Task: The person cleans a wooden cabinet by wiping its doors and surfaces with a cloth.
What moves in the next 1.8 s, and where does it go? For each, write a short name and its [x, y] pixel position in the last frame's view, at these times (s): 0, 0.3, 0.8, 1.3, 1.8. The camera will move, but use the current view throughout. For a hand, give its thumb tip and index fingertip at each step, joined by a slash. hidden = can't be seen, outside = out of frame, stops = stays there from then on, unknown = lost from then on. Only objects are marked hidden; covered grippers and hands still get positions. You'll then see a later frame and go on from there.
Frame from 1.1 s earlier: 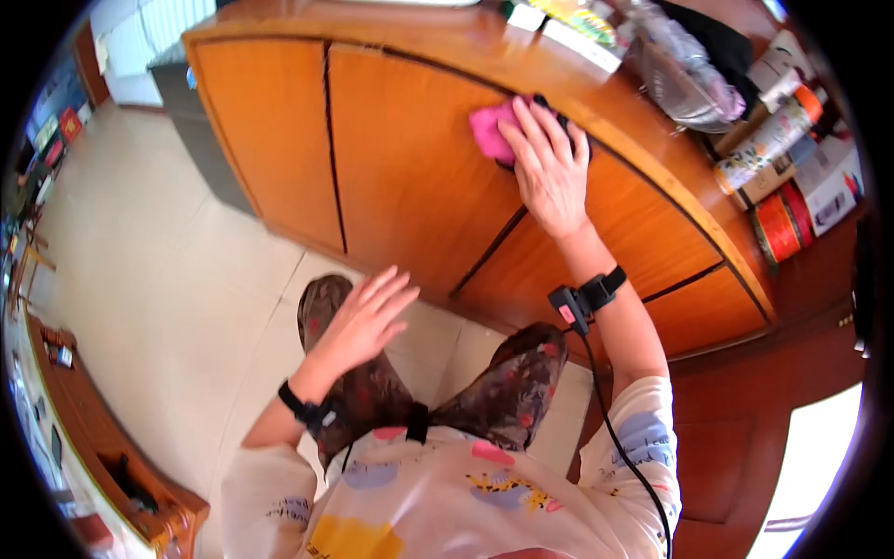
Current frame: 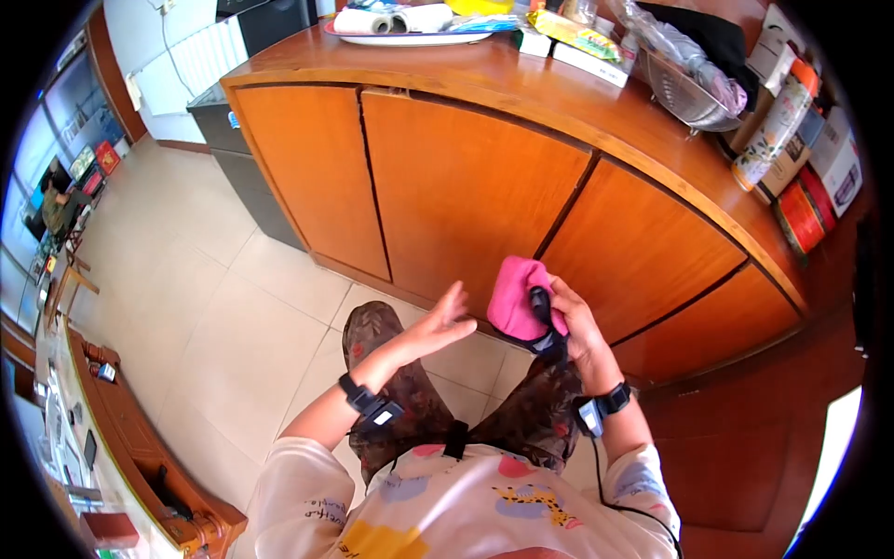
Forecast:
pink cloth with dark trim: [525, 302] [524, 309] [536, 321] [529, 357] [500, 349]
left hand: [473, 326]/[468, 286] [500, 291]/[519, 289] [522, 285]/[532, 284] [531, 342]/[538, 330] [489, 341]/[498, 333]
right hand: [545, 291]/[530, 276] [556, 301]/[533, 289] [576, 324]/[558, 312] [557, 357]/[541, 346] [524, 350]/[510, 339]

